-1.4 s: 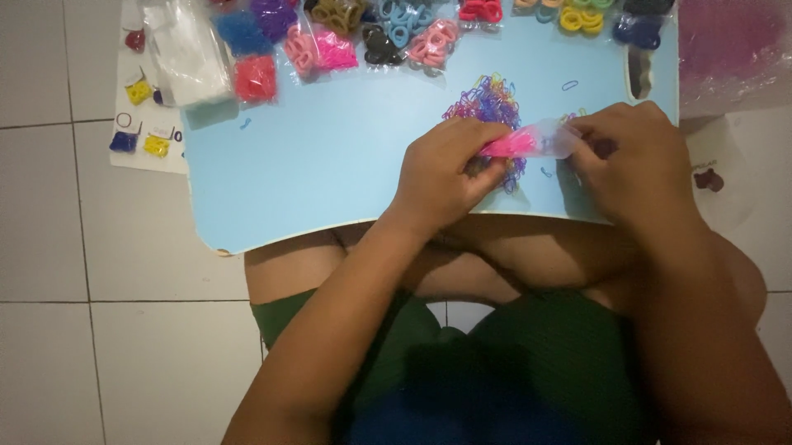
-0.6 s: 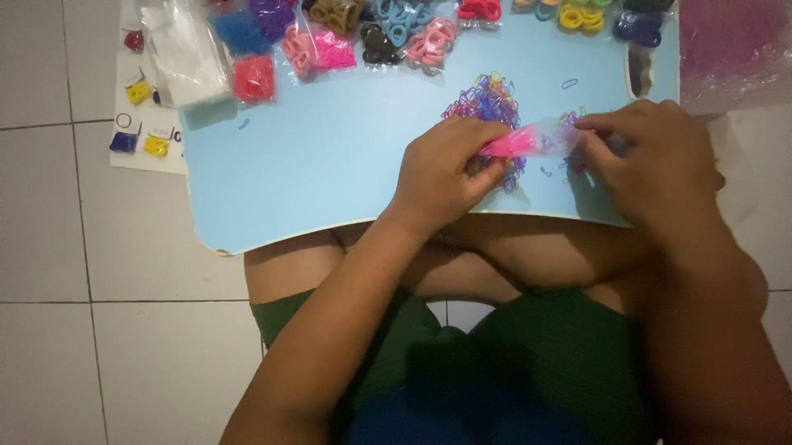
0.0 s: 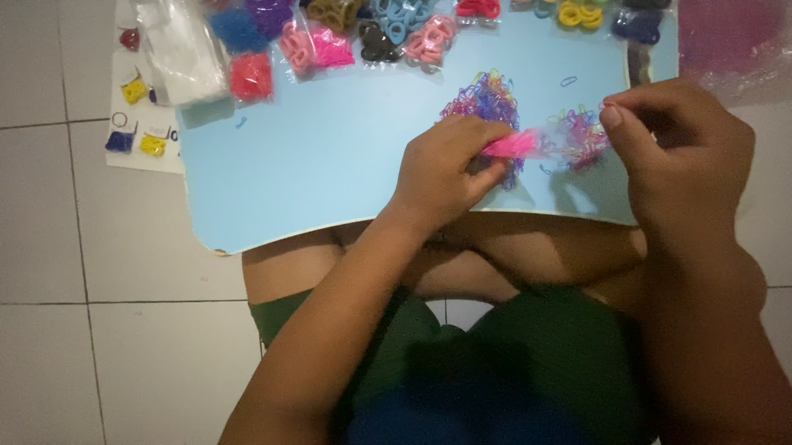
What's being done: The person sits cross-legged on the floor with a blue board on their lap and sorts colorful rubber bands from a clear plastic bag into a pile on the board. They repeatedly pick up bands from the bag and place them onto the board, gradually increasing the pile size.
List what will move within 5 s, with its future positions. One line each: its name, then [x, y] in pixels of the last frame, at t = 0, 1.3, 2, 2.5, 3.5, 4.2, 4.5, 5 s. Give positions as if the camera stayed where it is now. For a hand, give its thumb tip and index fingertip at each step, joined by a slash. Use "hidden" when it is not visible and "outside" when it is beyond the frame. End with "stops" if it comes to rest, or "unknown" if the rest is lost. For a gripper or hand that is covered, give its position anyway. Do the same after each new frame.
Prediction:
right hand: [609, 109]/[612, 106] [596, 114]/[595, 112] [602, 123]/[605, 120] [575, 145]/[590, 138] [599, 134]/[599, 140] [588, 124]/[583, 128] [600, 125]/[596, 133] [577, 130]/[581, 124]

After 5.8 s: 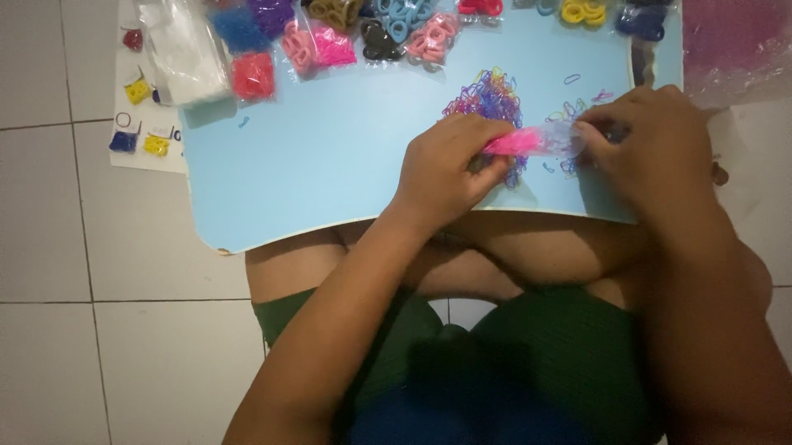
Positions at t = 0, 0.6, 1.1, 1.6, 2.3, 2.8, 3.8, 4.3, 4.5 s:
right hand: [577, 125]/[586, 119] [593, 114]/[593, 141] [600, 119]/[605, 127] [606, 103]/[607, 97] [594, 116]/[589, 103] [584, 126]/[585, 124] [606, 124]/[602, 132] [576, 120]/[573, 102] [574, 121]/[561, 107]

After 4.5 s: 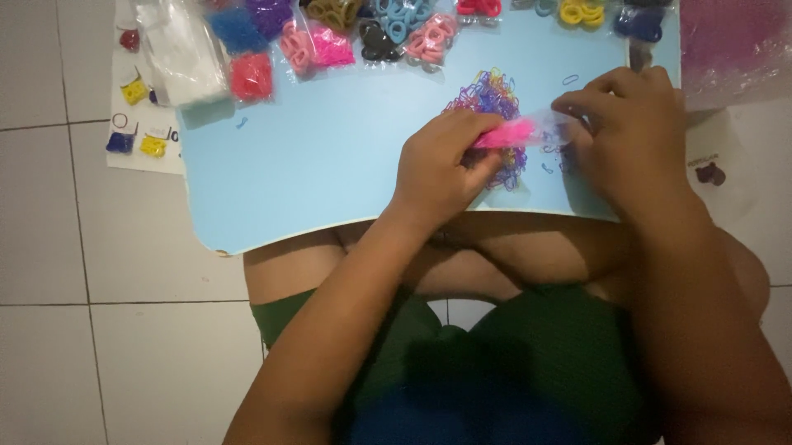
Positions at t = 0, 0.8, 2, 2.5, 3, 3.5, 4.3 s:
right hand: [572, 120]/[559, 107] [574, 123]/[575, 122] [596, 122]/[594, 132] [581, 139]/[586, 132] [607, 126]/[607, 131] [597, 132]/[597, 135] [624, 117]/[626, 115]

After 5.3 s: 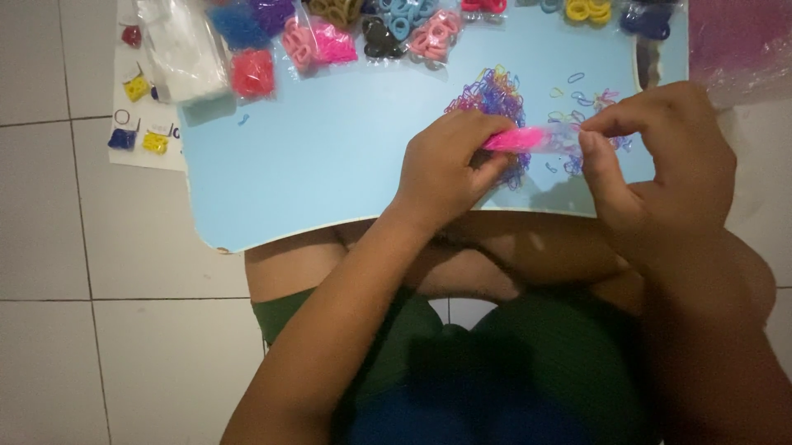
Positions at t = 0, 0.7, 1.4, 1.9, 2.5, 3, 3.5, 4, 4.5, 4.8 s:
small clear plastic bag of pink rubber bands: [530, 138] [530, 137] [530, 136] [533, 137] [532, 141] [533, 140] [535, 141] [544, 153] stops
left hand: [510, 154]/[509, 128] [509, 151]/[510, 127] [507, 151]/[510, 127] [508, 150]/[510, 126] [510, 153]/[510, 130] [511, 152]/[511, 126] [513, 155]/[513, 130] [518, 174]/[528, 145] [520, 164]/[523, 137] [521, 165]/[526, 136]
right hand: [589, 131]/[592, 133] [591, 166]/[601, 159] [589, 147]/[587, 143] [622, 121]/[611, 110] [611, 128]/[612, 131] [651, 114]/[644, 113] [600, 137]/[598, 136] [551, 171]/[552, 157] [548, 169]/[548, 142] [547, 171]/[539, 148]

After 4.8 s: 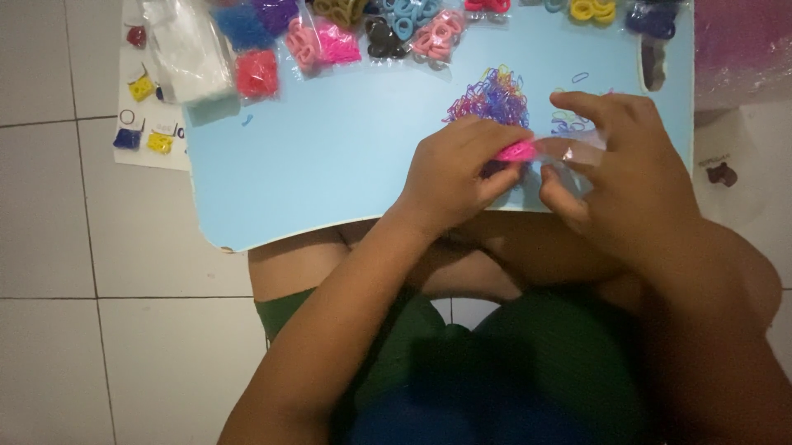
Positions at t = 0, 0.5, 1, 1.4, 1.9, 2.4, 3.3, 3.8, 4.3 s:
small clear plastic bag of pink rubber bands: [541, 151] [546, 140] [506, 126] [506, 126] [502, 116] [500, 119] [504, 121] stops
left hand: [522, 164]/[527, 136] [538, 170]/[536, 142] [513, 139]/[519, 125] [511, 136]/[518, 118] [496, 115]/[501, 117] [495, 118]/[498, 119] [496, 119]/[501, 120] stops
right hand: [548, 170]/[540, 147] [598, 132]/[585, 126] [530, 148]/[534, 125] [534, 138]/[532, 143] [620, 148]/[653, 131] [593, 136]/[593, 136] [611, 152]/[617, 152] [622, 124]/[621, 127] [614, 129]/[613, 128]

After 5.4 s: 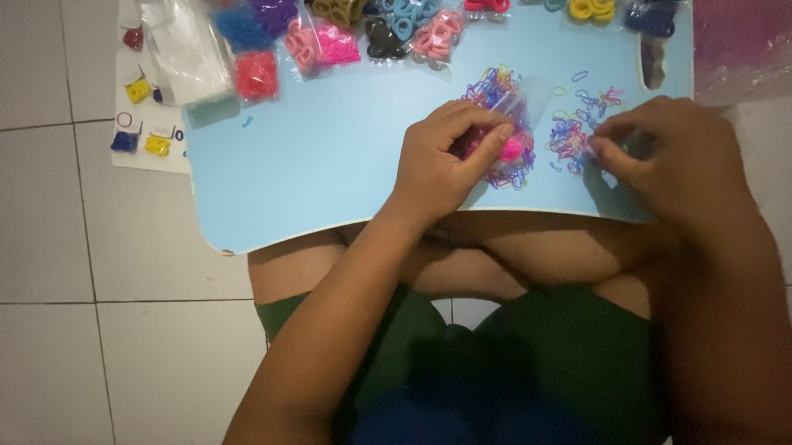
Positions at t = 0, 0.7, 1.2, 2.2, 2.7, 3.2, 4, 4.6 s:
small clear plastic bag of pink rubber bands: [509, 132] [514, 134] [519, 134] [530, 139] [533, 138] [533, 143] [540, 139] [542, 138]
left hand: [505, 134]/[509, 129] [504, 135]/[508, 132] [507, 135]/[512, 133] [528, 153]/[526, 145] [527, 155]/[525, 143] [529, 162]/[529, 148] [531, 162]/[533, 139] [532, 164]/[536, 139]
right hand: [594, 148]/[598, 141] [595, 145]/[592, 144] [603, 121]/[613, 116] [585, 119]/[586, 121] [585, 125]/[580, 131] [556, 147]/[566, 138] [631, 103]/[637, 91] [619, 105]/[624, 102]

